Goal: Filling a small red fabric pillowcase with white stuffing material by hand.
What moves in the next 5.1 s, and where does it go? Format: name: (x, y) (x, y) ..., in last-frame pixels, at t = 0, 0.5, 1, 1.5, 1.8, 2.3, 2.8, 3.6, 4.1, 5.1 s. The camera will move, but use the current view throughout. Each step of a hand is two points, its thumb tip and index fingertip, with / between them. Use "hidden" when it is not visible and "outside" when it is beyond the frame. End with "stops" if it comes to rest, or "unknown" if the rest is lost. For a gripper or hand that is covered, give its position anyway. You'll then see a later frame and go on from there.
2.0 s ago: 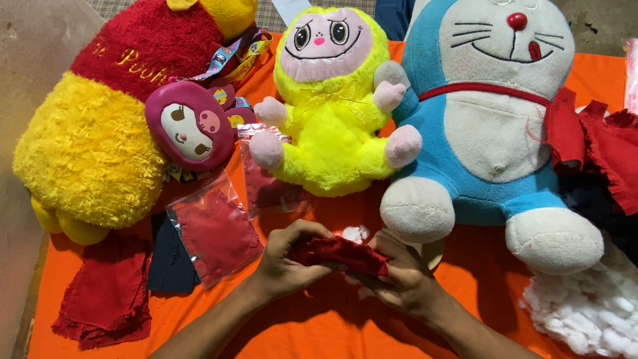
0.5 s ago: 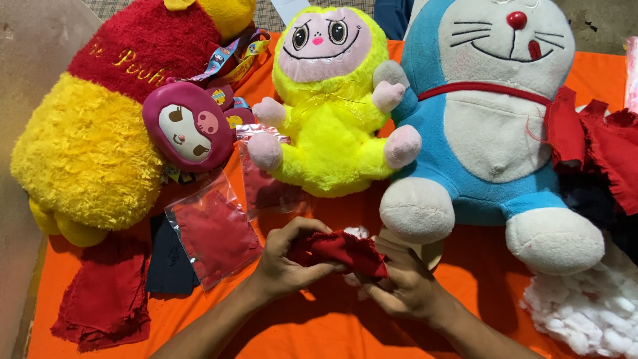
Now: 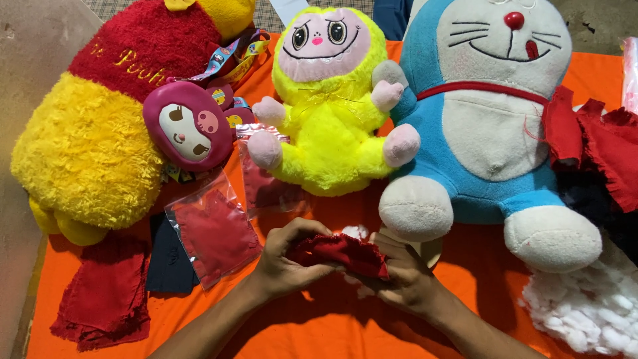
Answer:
small red fabric pillowcase: (339, 253) (340, 255) (337, 252) (338, 253) (346, 253) (352, 255) (354, 263) (352, 268) stops
left hand: (342, 267)/(328, 234) (342, 270)/(330, 233) (337, 260)/(323, 235) (341, 265)/(330, 236) (337, 252)/(332, 239) (340, 257)/(336, 239) (337, 257)/(340, 241) (335, 252)/(338, 249) stops
right hand: (352, 287)/(348, 269) (361, 280)/(350, 265) (351, 280)/(352, 257) (347, 283)/(346, 252) (353, 282)/(358, 260) (358, 279)/(364, 263) (344, 288)/(353, 269) (342, 289)/(347, 272) (341, 288)/(359, 288) (336, 302)/(334, 257)

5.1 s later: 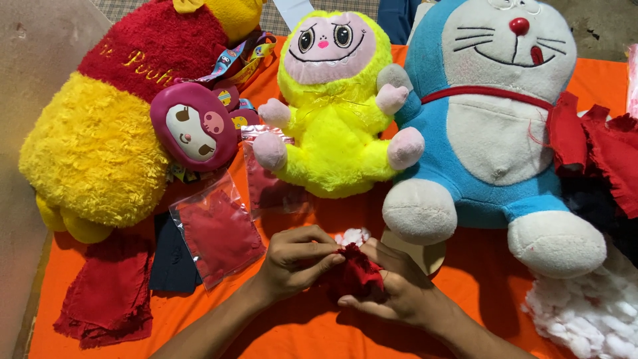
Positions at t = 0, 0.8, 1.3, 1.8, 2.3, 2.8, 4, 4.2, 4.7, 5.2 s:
small red fabric pillowcase: (357, 272) (356, 260) (349, 259) (344, 258) stops
left hand: (341, 257)/(342, 251) (340, 251)/(336, 245) (340, 257)/(337, 246) (342, 258)/(336, 246) (344, 261)/(336, 249) (345, 261)/(335, 251) (347, 272)/(332, 246) stops
right hand: (339, 303)/(338, 258) (349, 287)/(362, 260) (348, 288)/(374, 272) (347, 288)/(363, 266) (348, 289)/(360, 272) (344, 289)/(356, 272) (350, 283)/(353, 267) (348, 285)/(351, 266) (347, 285)/(351, 264) (349, 287)/(354, 274)

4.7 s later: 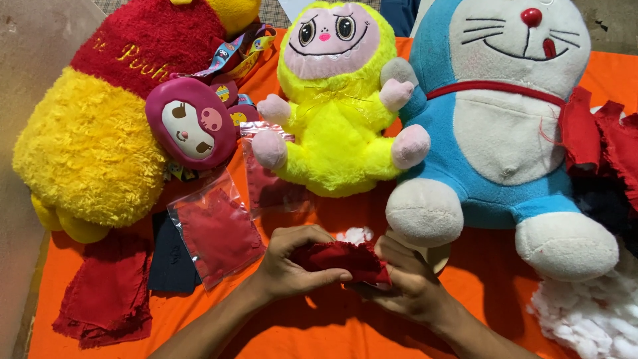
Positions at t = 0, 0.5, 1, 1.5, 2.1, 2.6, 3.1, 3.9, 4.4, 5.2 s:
small red fabric pillowcase: (341, 261) (342, 261) (346, 254) (345, 256) (345, 255) (346, 256) (340, 250) (359, 265) (353, 255) (324, 278)
left hand: (350, 275)/(335, 252) (350, 277)/(335, 251) (350, 285)/(341, 237) (350, 281)/(341, 241) (349, 278)/(338, 239) (351, 282)/(342, 241) (342, 262)/(331, 238) (351, 271)/(340, 242) (346, 261)/(334, 239) (319, 258)/(329, 242)
right hand: (349, 288)/(353, 266) (351, 290)/(356, 276) (354, 284)/(354, 257) (355, 289)/(357, 261) (359, 287)/(357, 262) (355, 294)/(350, 270) (384, 276)/(385, 268) (589, 294)/(600, 246) (600, 279)/(606, 269) (360, 279)/(355, 257)

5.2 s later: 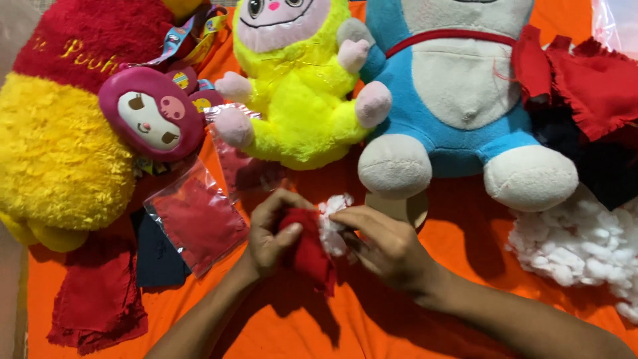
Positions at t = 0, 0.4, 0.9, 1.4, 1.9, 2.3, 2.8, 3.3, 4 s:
small red fabric pillowcase: (307, 244) (301, 229) (298, 217) (301, 221) (306, 222) (307, 222) (301, 224) (305, 226) (307, 226)
handful of white stuffing: (334, 221) (331, 215) (331, 213) (348, 240) (350, 233) (345, 239) (348, 241) hidden hidden
left hand: (299, 225)/(309, 210) (284, 208)/(290, 203) (284, 202)/(283, 195) (292, 208)/(290, 200) (295, 212)/(291, 202) (296, 214)/(291, 208) (285, 213)/(282, 204) (290, 220)/(285, 214) (292, 215)/(287, 210)
right hand: (341, 239)/(333, 218) (350, 238)/(341, 223) (342, 242)/(332, 228) (328, 245)/(327, 211) (332, 244)/(341, 207) (324, 250)/(334, 198) (320, 240)/(318, 233) (324, 252)/(322, 204) (328, 250)/(326, 200)

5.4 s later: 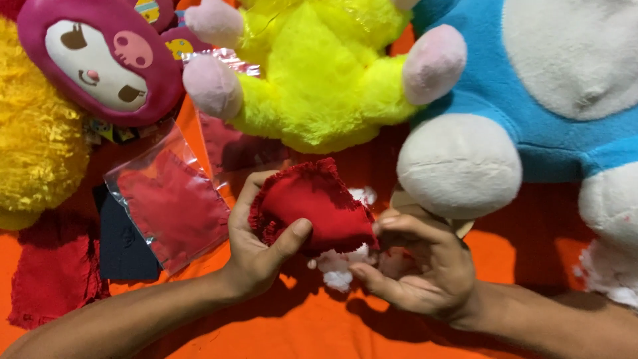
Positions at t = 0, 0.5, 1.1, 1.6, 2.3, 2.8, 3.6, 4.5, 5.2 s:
small red fabric pillowcase: (314, 207) (332, 235) (345, 237) (342, 217) (340, 225) (336, 223) (303, 209) (290, 179) (307, 198)
small tuft of white stuffing: hidden hidden hidden hidden hidden hidden (348, 269) (341, 239) (349, 251)
left hand: (304, 222)/(288, 188) (339, 260)/(322, 207) (339, 253)/(341, 213) (332, 242)/(327, 212) (324, 238)/(317, 186) (321, 237)/(320, 196) (284, 216)/(287, 194) (308, 223)/(286, 237) (349, 275)/(336, 228)
right hand: (360, 270)/(391, 221) (339, 288)/(334, 277) (335, 287)/(345, 276) (354, 268)/(354, 256) (331, 287)/(332, 286) (333, 289)/(330, 262) (328, 290)/(338, 224) (355, 243)/(363, 207) (347, 259)/(342, 239)

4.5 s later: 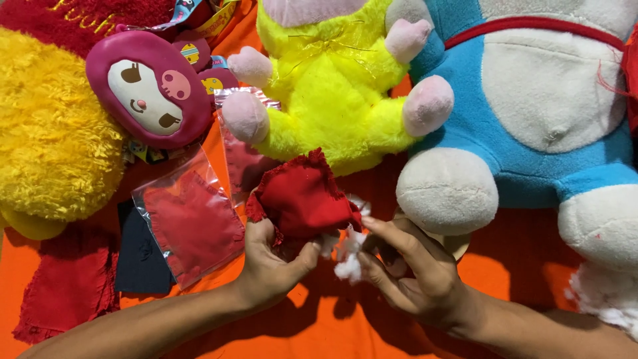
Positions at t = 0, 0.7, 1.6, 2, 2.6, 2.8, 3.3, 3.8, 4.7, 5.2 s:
small red fabric pillowcase: (302, 199) (320, 213) (310, 203) (322, 222) (318, 239) (317, 229) stops
small tuft of white stuffing: (351, 249) (356, 263) (351, 253) (386, 274) (375, 270) (378, 256) (361, 267) hidden hidden hidden
left hand: (317, 241)/(296, 253) (356, 285)/(345, 241) (343, 257)/(332, 251) (343, 272)/(306, 207) (297, 237)/(307, 206) (302, 231)/(306, 203) (301, 229)/(302, 198) (314, 232)/(310, 206) (319, 231)/(305, 196) (340, 252)/(307, 198)
right hand: (362, 254)/(370, 220) (355, 271)/(350, 251) (360, 262)/(353, 246) (390, 267)/(385, 279) (383, 249)/(373, 231) (382, 259)/(373, 230) (371, 282)/(369, 266) (376, 263)/(367, 251) (374, 258)/(366, 249) (378, 258)/(374, 245)

